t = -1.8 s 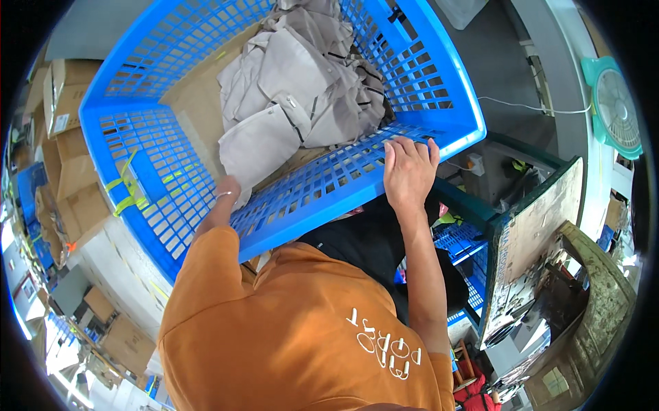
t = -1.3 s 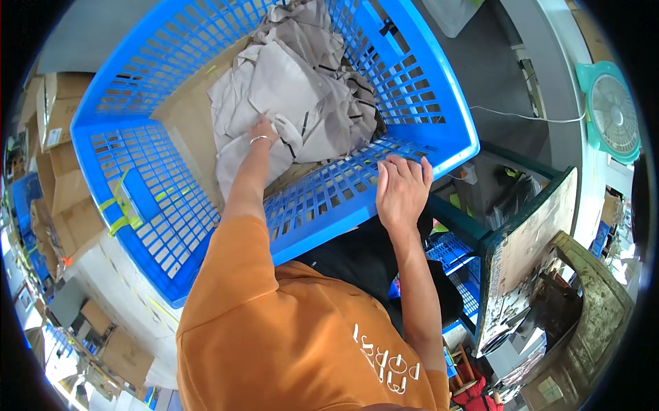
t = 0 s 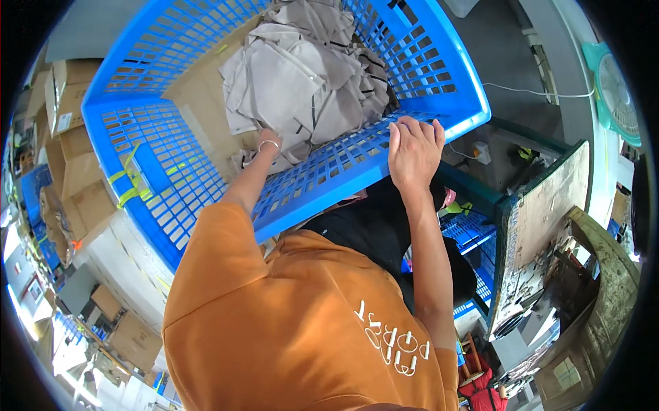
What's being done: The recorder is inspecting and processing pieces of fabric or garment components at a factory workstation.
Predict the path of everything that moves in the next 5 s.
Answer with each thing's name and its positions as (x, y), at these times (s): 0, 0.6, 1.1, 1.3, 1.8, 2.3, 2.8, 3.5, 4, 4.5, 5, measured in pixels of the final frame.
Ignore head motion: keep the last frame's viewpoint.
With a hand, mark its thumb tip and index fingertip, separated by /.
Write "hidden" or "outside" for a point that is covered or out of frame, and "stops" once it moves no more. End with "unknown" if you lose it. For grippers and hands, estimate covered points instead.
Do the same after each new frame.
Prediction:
light grey fabric piece: (283, 84) (281, 85) (191, 39) (179, 36) (271, 91) (381, 226) (409, 284) (429, 291) (417, 276) (449, 320) (463, 273)
left hand: (279, 138)/(275, 140) (279, 111)/(280, 110) (72, 59)/(80, 43) unknown
right hand: (393, 126)/(396, 126) (393, 123)/(396, 124) (392, 120)/(395, 122) (391, 120)/(395, 122) (373, 212)/(392, 171) (424, 305)/(451, 289) (438, 364)/(461, 360) (466, 315)/(477, 314) (461, 307)/(460, 299) (484, 347)/(480, 342) (507, 299)/(507, 295)

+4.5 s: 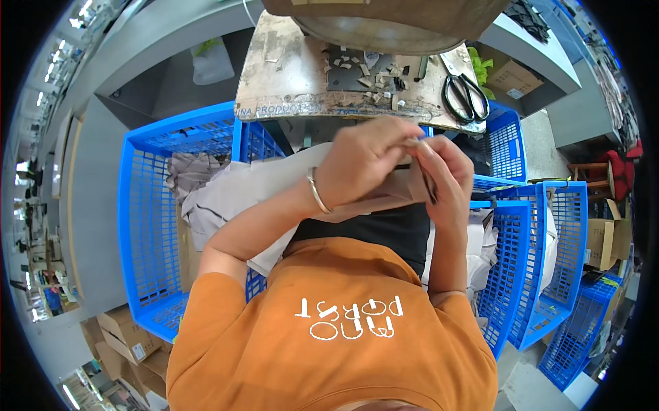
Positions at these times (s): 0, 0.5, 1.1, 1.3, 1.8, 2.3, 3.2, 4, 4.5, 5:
light grey fabric piece: (396, 187) (364, 149) (360, 132) (360, 132) (359, 134) (359, 154) (415, 183) (442, 232) (394, 196) (407, 206)
light grey fabric piece: hidden hidden hidden hidden hidden hidden (360, 214) (303, 200) (309, 200) (330, 200)
left hand: (403, 150)/(415, 132) (360, 97)/(359, 94) (360, 78)/(367, 83) (360, 76)/(368, 79) (359, 72)/(369, 70) (340, 67)/(344, 65) (303, 179)/(304, 179) (406, 191)/(418, 188) (377, 156)/(394, 152) (375, 171)/(376, 169)
right hand: (421, 146)/(413, 151) (379, 104)/(378, 103) (382, 83)/(376, 87) (381, 81)/(374, 84) (383, 76)/(375, 78) (384, 121)/(381, 120) (475, 203)/(473, 194) (448, 290)/(440, 283) (408, 161)/(407, 137) (405, 242)/(404, 227)

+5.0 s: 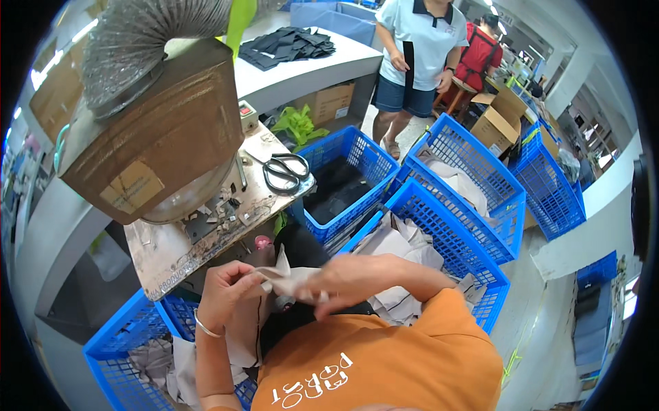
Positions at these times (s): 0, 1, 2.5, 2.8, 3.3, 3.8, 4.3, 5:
light grey fabric piece: (299, 283) (334, 267) (275, 236) (275, 231) (305, 271) (389, 247) (384, 255) (384, 255)
light grey fabric piece: (247, 319) (238, 303) (214, 289) (213, 283) (254, 286) stops
left hand: (259, 278)/(260, 275) (246, 258)/(249, 257) (204, 212)/(208, 211) (189, 215)/(183, 199) (248, 310)/(249, 308) (255, 313)/(260, 315) (260, 309)/(269, 316) (263, 311)/(268, 313)
right hand: (316, 306)/(309, 297) (276, 243)/(270, 240) (225, 201)/(220, 201) (228, 201)/(221, 199) (303, 279)/(304, 277) (415, 226)/(414, 223) (315, 281)/(315, 273) (298, 309)/(298, 301)

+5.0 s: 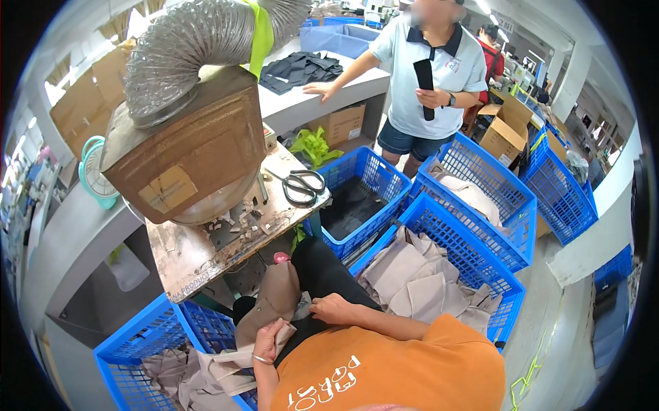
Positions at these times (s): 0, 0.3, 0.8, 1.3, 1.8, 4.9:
left hand: (280, 321)/(286, 323) (282, 322)/(286, 325) (292, 321)/(294, 323) (303, 321)/(302, 323) (306, 324)/(305, 327) outside
right hand: (315, 319)/(315, 312) (313, 318)/(313, 312) (299, 338)/(287, 317) (302, 346)/(300, 339) (306, 347)/(301, 342) (328, 294)/(322, 295)

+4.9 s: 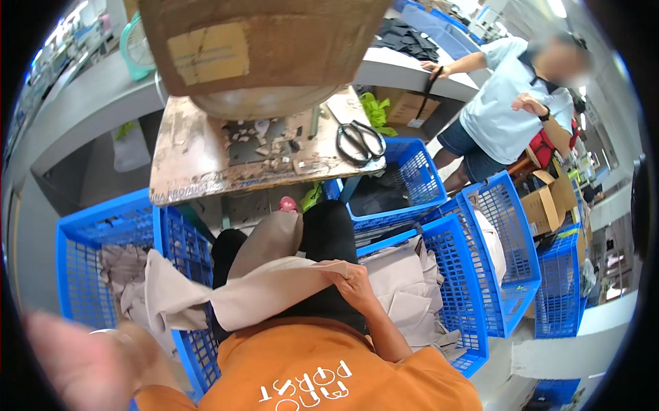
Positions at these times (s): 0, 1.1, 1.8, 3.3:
light grey fabric piece: (270, 245) (318, 278) (348, 245) (308, 188)
light grey fabric piece: (268, 291) (198, 283) (246, 249) (212, 237)
right hand: (326, 269)/(319, 266) (320, 259)/(323, 255) (336, 213)/(336, 210) (284, 141)/(281, 134)

